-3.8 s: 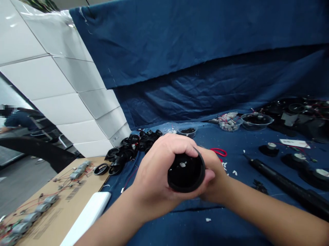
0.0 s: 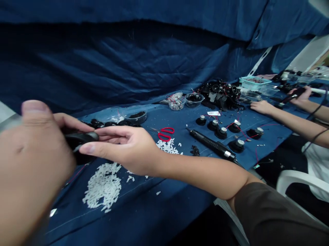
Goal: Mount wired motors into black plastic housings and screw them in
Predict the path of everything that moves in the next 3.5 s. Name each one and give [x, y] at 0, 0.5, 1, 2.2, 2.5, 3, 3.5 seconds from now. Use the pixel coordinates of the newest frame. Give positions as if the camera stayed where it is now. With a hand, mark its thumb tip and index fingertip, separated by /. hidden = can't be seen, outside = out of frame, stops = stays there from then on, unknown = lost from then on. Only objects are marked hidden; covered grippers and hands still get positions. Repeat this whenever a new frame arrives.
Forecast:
black plastic housing with wired motor: [81, 146] [165, 159] [198, 180] [204, 176] stops
black electric screwdriver: [212, 144] [212, 144] [212, 144] [252, 155] [254, 162] [251, 162] [242, 160]
right hand: [71, 160]/[88, 138] [172, 155]/[165, 150] [203, 176]/[194, 167] [255, 152]/[245, 147] [261, 152]/[255, 147] [255, 152]/[255, 150] [256, 151]/[254, 150]

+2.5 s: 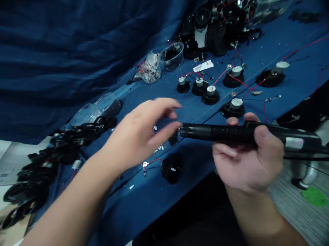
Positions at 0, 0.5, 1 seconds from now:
black electric screwdriver: [249, 136] [243, 137] [230, 136]
left hand: [179, 128]/[182, 113] [166, 137]/[168, 133] [164, 136]/[167, 136]
right hand: [254, 125]/[246, 116] [245, 126]/[244, 124] [244, 126]/[241, 124]

